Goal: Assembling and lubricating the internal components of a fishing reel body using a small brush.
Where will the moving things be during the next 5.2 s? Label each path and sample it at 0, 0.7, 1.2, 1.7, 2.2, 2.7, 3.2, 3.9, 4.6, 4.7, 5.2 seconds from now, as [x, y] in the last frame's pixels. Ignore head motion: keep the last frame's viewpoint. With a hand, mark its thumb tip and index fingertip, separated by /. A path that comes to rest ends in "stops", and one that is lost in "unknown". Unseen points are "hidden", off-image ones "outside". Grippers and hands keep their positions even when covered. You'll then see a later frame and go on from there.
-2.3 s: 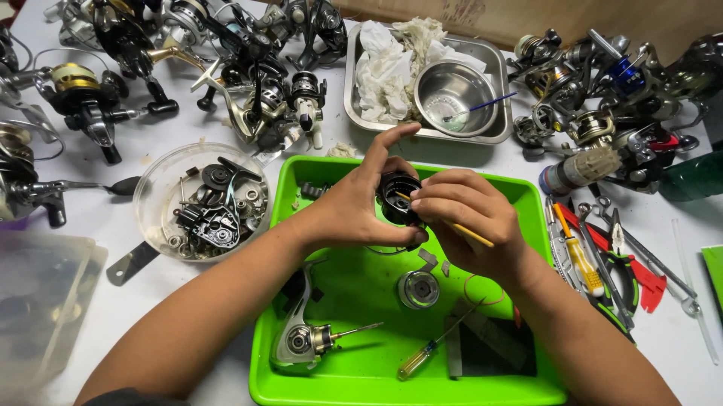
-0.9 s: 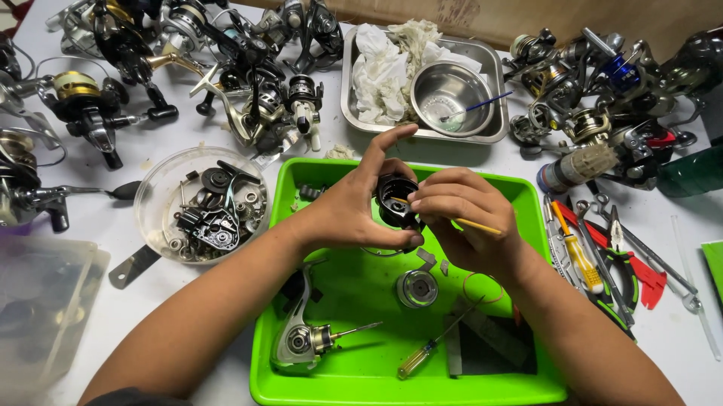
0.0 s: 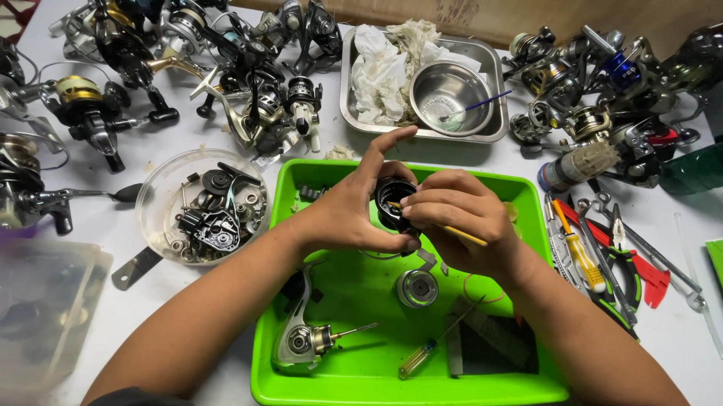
black fishing reel rotor: [395, 205] [397, 208] [396, 209] [395, 208] [396, 209] [398, 208] [397, 209] [396, 197] stops
small yellow-handled brush: [438, 224] [442, 226] [446, 225] [445, 226] [442, 232] [460, 217] [448, 220] [444, 204] [450, 204] stops
left hand: [413, 239]/[415, 127] [413, 245]/[418, 131] [413, 244]/[417, 129] [412, 245]/[416, 129] [411, 244]/[420, 131] [414, 245]/[416, 128] [414, 247]/[418, 130] [416, 230]/[413, 128] [413, 216]/[413, 130] [413, 217]/[412, 129] [417, 227]/[415, 128]
right hand: [413, 212]/[406, 217] [416, 214]/[409, 217] [417, 217]/[410, 218] [416, 215]/[408, 216] [411, 223]/[404, 222] [426, 209]/[421, 209] [418, 212]/[411, 209] [421, 197]/[414, 198] [423, 202]/[416, 203] [424, 202]/[417, 204] [429, 191]/[420, 193]

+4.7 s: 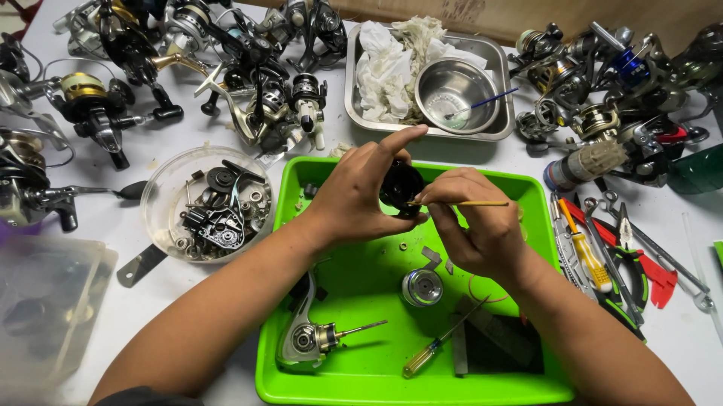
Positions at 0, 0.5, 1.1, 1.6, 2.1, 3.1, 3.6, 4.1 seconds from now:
small yellow-handled brush: [456, 203] [460, 199] [453, 211] [454, 215] [449, 218] [451, 223] [454, 219] [454, 215]
left hand: [418, 215]/[419, 126] [422, 226]/[422, 126] [424, 233]/[423, 124] [422, 234]/[422, 122] [420, 236]/[421, 123] [420, 235]/[424, 121] [418, 231]/[418, 119] [417, 226]/[409, 123]

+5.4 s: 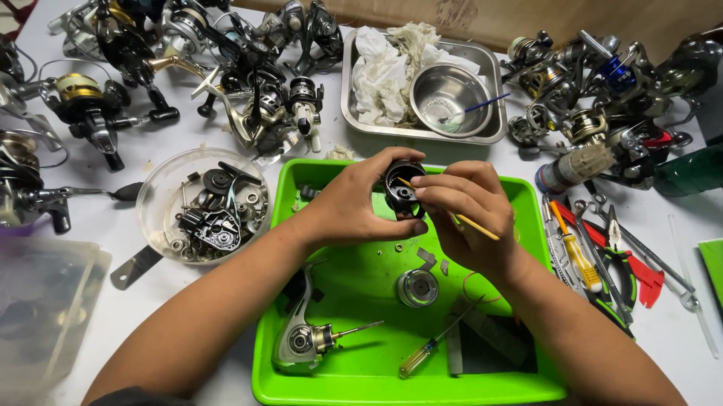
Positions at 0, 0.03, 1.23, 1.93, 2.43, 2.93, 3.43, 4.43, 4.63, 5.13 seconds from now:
small yellow-handled brush: [448, 210] [450, 209] [453, 205] [447, 202] [453, 198] [443, 195] [438, 193] [432, 196] [433, 199] [437, 200]
left hand: [420, 226]/[424, 153] [419, 225]/[423, 152] [419, 230]/[423, 154] [423, 224]/[419, 150] [422, 222]/[414, 151] [422, 215]/[408, 148] stops
right hand: [423, 199]/[414, 196] [425, 200]/[415, 195] [430, 196]/[422, 194] [426, 190]/[416, 190] [432, 185]/[422, 183] [426, 183]/[416, 181] [420, 180]/[411, 179] [414, 185]/[407, 183] [416, 188]/[408, 186] [420, 189]/[410, 187]

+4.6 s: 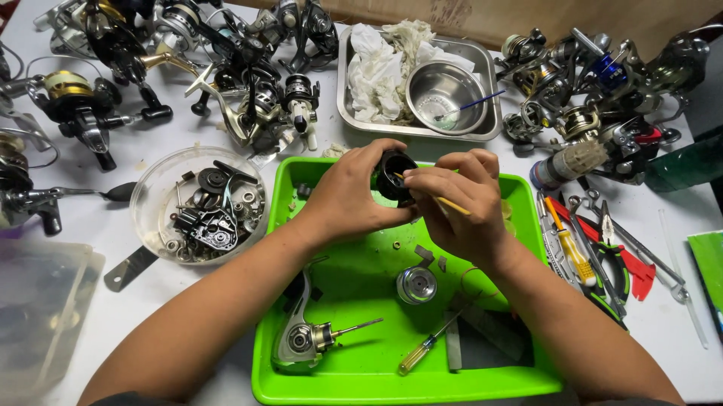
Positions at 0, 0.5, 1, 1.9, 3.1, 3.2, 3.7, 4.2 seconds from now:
small yellow-handled brush: [433, 195] [436, 197] [440, 197] [437, 197] [444, 201] [447, 200] [442, 206] [438, 208]
left hand: [417, 214]/[404, 148] [417, 214]/[405, 148] [417, 213]/[408, 146] [417, 218]/[412, 142] [420, 228]/[419, 145] [423, 227]/[423, 151] [411, 220]/[418, 152] [408, 220]/[416, 153]

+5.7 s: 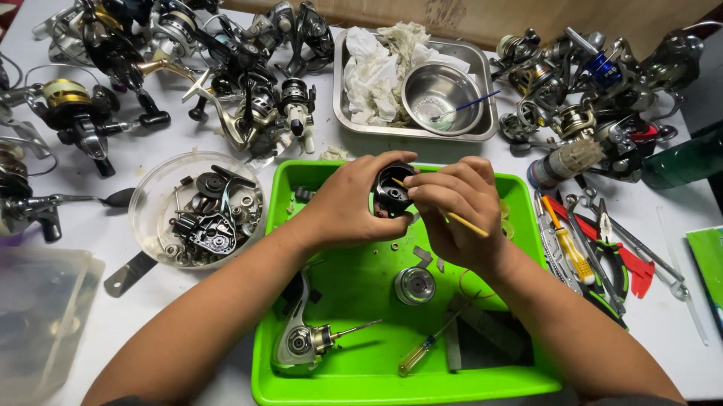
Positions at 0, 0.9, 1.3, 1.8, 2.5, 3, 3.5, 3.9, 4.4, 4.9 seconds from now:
small yellow-handled brush: [439, 209] [438, 203] [436, 203] [456, 195] [429, 198] [431, 198] [438, 194] stops
left hand: [406, 225]/[414, 157] [412, 212]/[408, 148] [412, 203]/[403, 144] [414, 199]/[400, 148] [412, 205]/[400, 157] [411, 205]/[399, 159] [415, 200]/[400, 158] [415, 210]/[407, 161] stops
right hand: [417, 196]/[407, 192] [415, 193]/[405, 188] [414, 195]/[406, 190] [433, 187]/[423, 181] [410, 187]/[401, 186] [411, 191]/[402, 186] [415, 183]/[407, 179] [415, 182]/[407, 182] [414, 184]/[407, 185] [412, 191]/[405, 187]

